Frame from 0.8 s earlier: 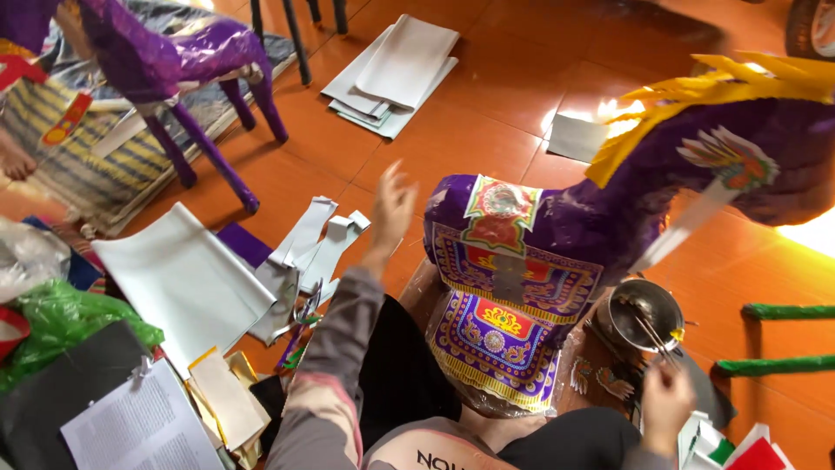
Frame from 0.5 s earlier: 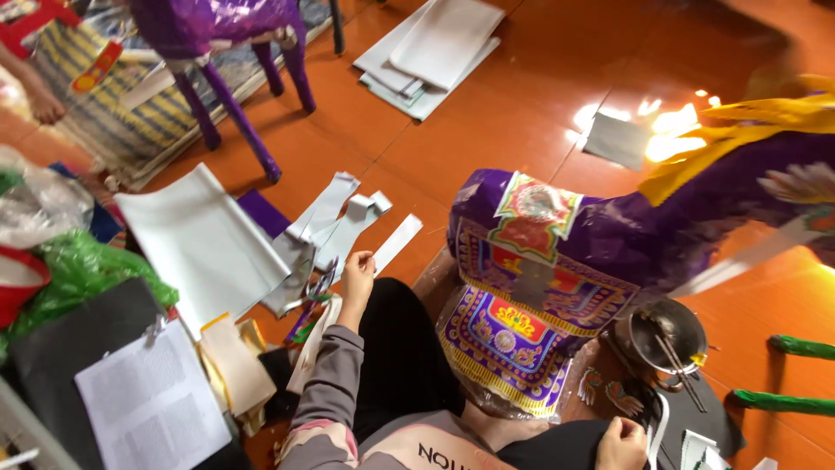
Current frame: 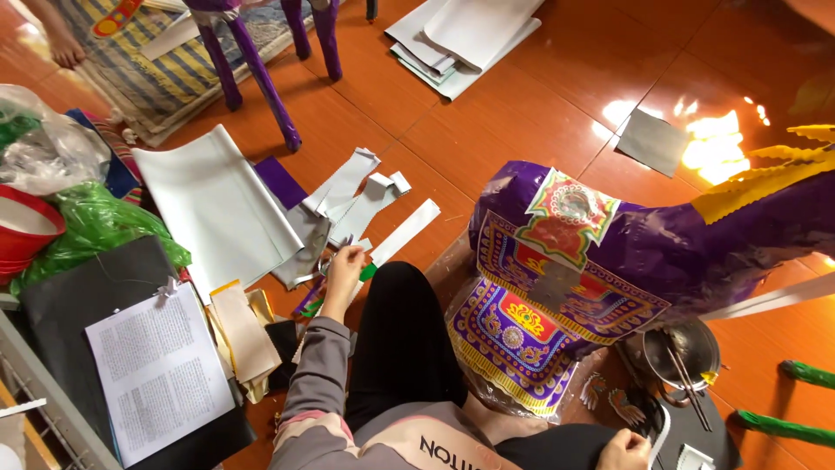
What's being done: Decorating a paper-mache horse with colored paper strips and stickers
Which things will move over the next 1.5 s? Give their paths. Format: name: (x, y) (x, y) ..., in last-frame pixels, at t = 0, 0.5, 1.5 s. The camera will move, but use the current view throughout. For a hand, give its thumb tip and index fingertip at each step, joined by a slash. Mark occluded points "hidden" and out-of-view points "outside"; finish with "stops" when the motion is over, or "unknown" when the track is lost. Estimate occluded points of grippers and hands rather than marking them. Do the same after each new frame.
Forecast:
left hand: (362, 253)/(366, 250) (203, 269)/(222, 265) (321, 247)/(324, 245)

